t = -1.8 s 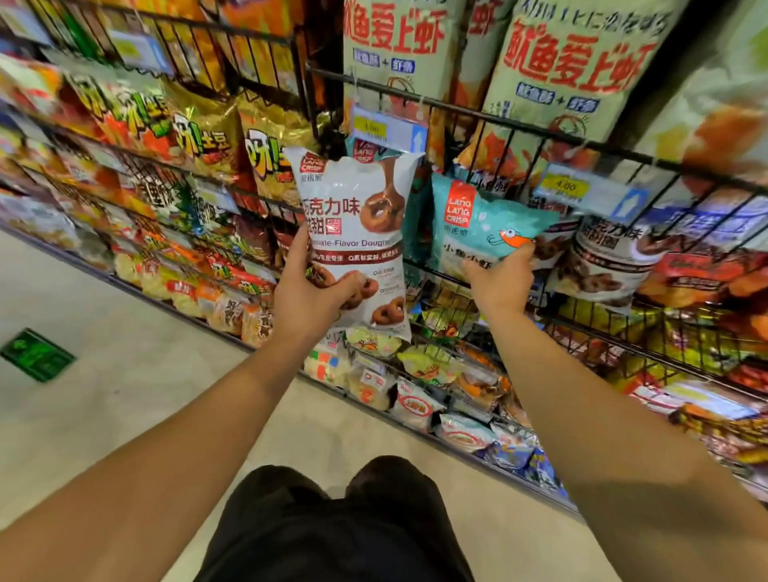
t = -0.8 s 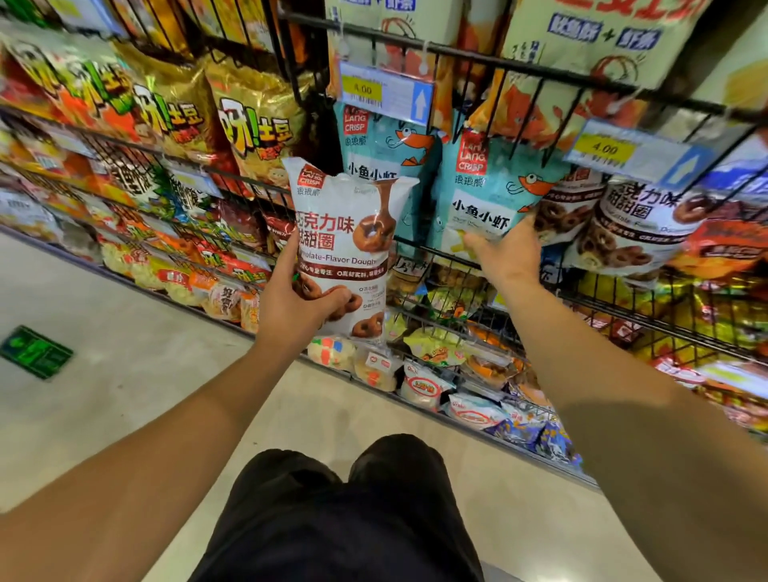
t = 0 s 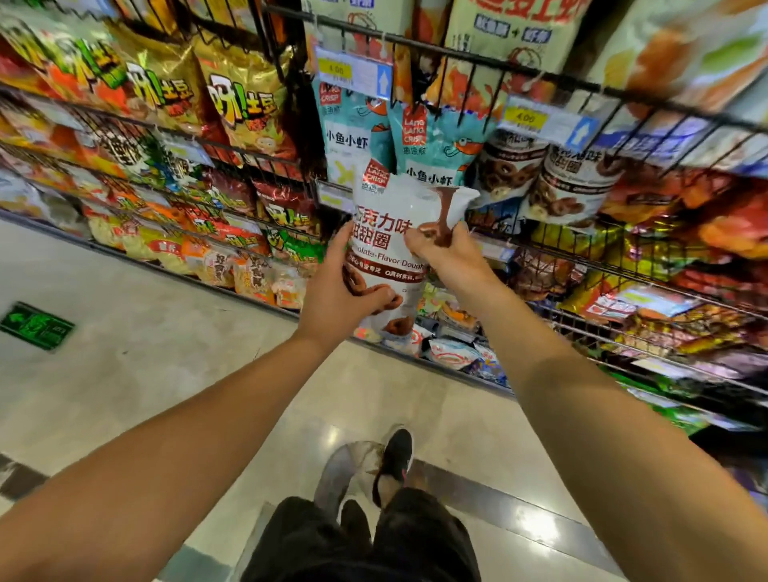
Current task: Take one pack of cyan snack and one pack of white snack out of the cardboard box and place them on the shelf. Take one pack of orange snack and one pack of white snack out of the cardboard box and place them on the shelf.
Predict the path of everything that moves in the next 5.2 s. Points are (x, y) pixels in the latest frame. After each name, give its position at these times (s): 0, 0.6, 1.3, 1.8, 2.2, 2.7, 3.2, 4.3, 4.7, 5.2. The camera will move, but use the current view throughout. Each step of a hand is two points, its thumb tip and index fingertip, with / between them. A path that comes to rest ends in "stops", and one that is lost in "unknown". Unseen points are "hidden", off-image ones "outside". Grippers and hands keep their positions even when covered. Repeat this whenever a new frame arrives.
white chocolate doughnut snack bag: (396, 252) (567, 193) (534, 183) (537, 181) (506, 174) (503, 180) stops
left hand: (393, 289)/(357, 225) (448, 265)/(435, 203) (449, 262)/(448, 213) (446, 267)/(446, 218) (454, 264)/(446, 211) (573, 379)/(585, 290) outside unknown
right hand: (407, 233)/(427, 223) (550, 229)/(626, 181) (520, 194)/(551, 184) (511, 213)/(530, 197) (493, 222)/(527, 196) (607, 413)/(669, 333) outside unknown

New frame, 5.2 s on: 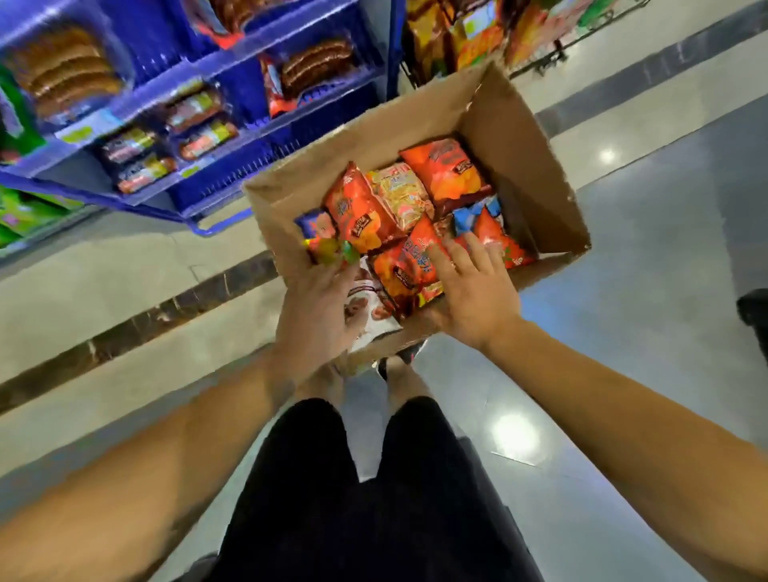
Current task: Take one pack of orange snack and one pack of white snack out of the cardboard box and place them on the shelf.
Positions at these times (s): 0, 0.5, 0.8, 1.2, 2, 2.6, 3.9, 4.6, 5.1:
white chocolate doughnut snack bag: (370, 306) (370, 306) (360, 299) (352, 276) (472, 232) (467, 222) outside outside outside
orange tomato chips bag: (408, 264) (408, 264) (408, 264) (408, 264) (415, 254) (398, 254) outside outside outside
left hand: (367, 307)/(350, 265) (381, 295)/(360, 265) (380, 304)/(357, 276) (374, 289)/(348, 252) (416, 262)/(403, 228) (405, 260)/(381, 226) outside outside outside
right hand: (423, 307)/(431, 239) (401, 283)/(404, 239) (398, 288)/(399, 246) (392, 268)/(402, 244) (473, 213)/(492, 213) (469, 202)/(486, 199) outside outside unknown

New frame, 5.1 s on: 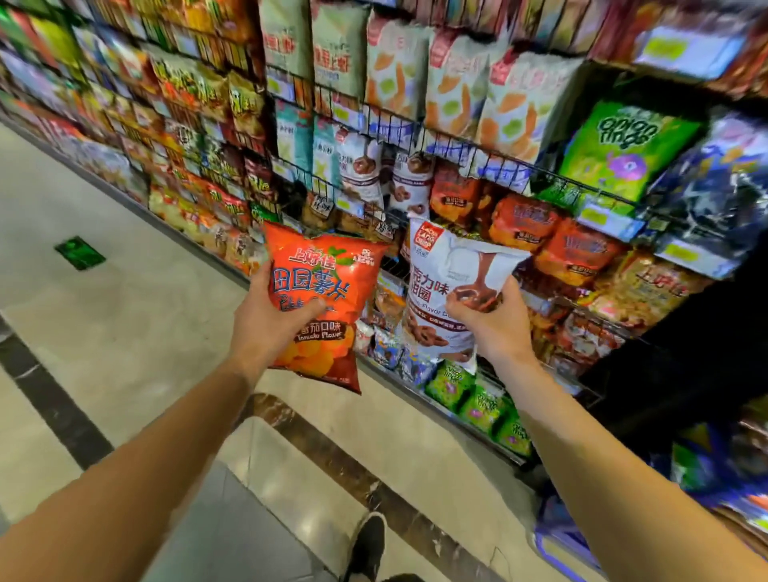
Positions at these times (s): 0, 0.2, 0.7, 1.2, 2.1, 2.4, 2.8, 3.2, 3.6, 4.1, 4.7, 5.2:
white chocolate doughnut snack bag: (454, 294) (440, 226) (416, 160) (402, 175) stops
orange tomato chips bag: (316, 302) (320, 241) (318, 170) (334, 181) (337, 198) (336, 204) (346, 205) (427, 207) (455, 209) (459, 199) stops
left hand: (325, 295)/(275, 254) (328, 237)/(289, 206) (321, 164)/(301, 152) (336, 186)/(314, 164) (341, 204)/(319, 184) (336, 212)/(317, 190) (349, 212)/(326, 190) (399, 227)/(392, 186) (421, 247)/(426, 223) (419, 249)/(425, 233) stops
right hand: (443, 304)/(472, 275) (432, 243)/(461, 218) (407, 178)/(445, 162) (394, 193)/(423, 180) (398, 195)/(419, 195) (393, 194)/(419, 193) (396, 194)/(416, 195) (424, 220)/(449, 210) (453, 224)/(482, 208) (455, 204)/(494, 196) (455, 210)/(465, 181) (450, 229)/(456, 185)

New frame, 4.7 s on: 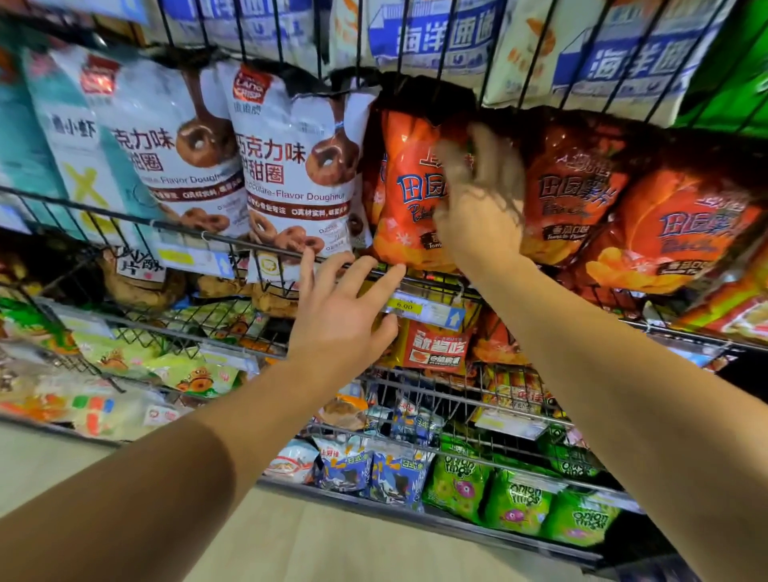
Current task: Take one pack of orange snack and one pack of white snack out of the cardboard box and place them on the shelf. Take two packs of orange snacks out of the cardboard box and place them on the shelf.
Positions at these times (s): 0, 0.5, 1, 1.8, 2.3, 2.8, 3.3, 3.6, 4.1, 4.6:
orange tomato chips bag: (432, 192) (439, 189) (429, 177) (456, 197) stops
left hand: (391, 309)/(391, 272) (389, 313)/(393, 271) (389, 283)/(381, 219) unknown
right hand: (440, 205)/(449, 137) (429, 248)/(428, 152) (410, 224)/(416, 135) unknown

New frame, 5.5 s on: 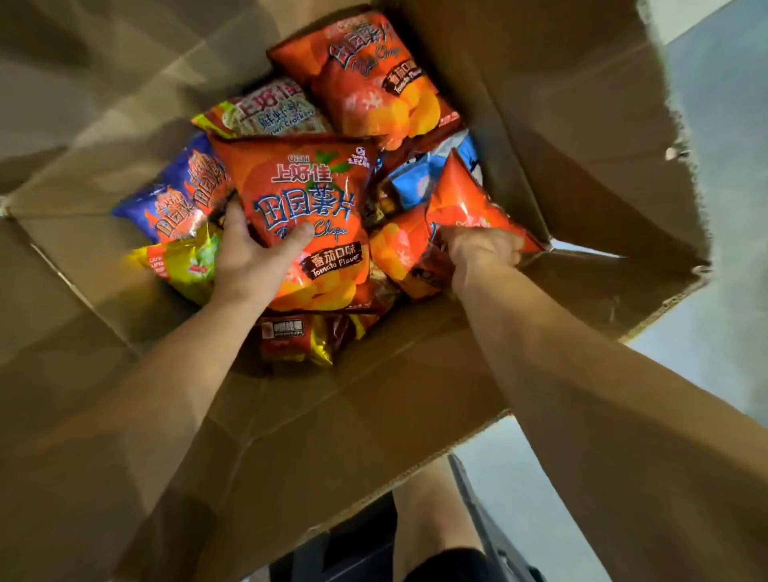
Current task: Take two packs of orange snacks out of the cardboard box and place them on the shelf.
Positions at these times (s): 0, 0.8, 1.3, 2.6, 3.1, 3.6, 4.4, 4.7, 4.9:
orange tomato chips bag: (306, 222) (219, 243) outside hidden hidden hidden hidden hidden hidden
orange tomato chips bag: (450, 230) (344, 211) (347, 249) hidden hidden hidden hidden hidden hidden
left hand: (312, 221)/(261, 191) (234, 235)/(189, 220) (13, 315)/outside unknown
right hand: (440, 221)/(485, 240) (332, 217)/(399, 168) (311, 300)/(422, 232) unknown

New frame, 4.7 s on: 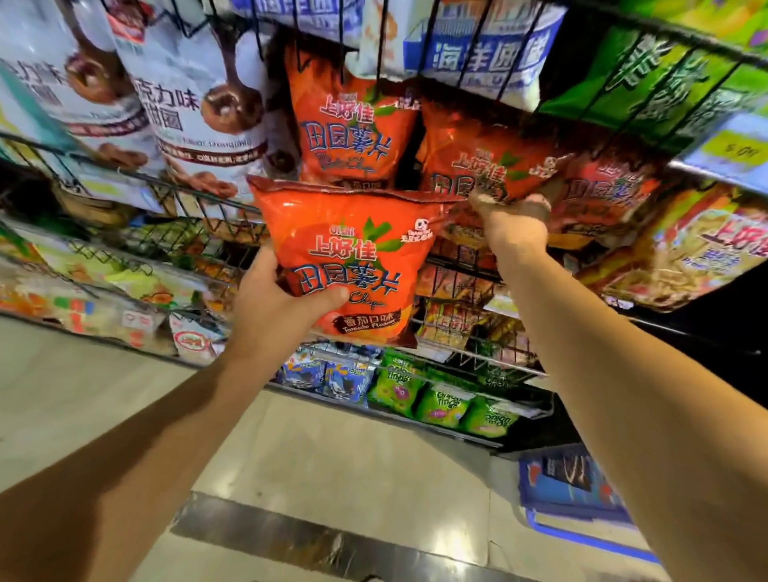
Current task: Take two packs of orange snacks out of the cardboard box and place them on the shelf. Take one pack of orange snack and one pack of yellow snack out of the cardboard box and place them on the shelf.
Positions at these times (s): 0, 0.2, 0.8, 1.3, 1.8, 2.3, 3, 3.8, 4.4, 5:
orange tomato chips bag: (350, 262) (351, 259) (353, 262) (350, 124) (349, 155) (351, 164) (348, 133) hidden hidden hidden
orange tomato chips bag: (486, 170) (488, 162) (489, 162) (483, 202) (491, 186) (491, 186) (491, 186) (491, 186) hidden hidden
left hand: (350, 293)/(315, 247) (347, 291)/(311, 243) (348, 285)/(312, 239) (328, 201)/(271, 111) (341, 195)/(302, 128) (340, 200)/(296, 134) (401, 246)/(397, 170) unknown
right hand: (478, 202)/(487, 212) (480, 171)/(537, 196) (476, 222)/(480, 128) (462, 213)/(491, 166) (447, 275)/(486, 194) (414, 302)/(444, 221) (452, 343)/(505, 244) unknown

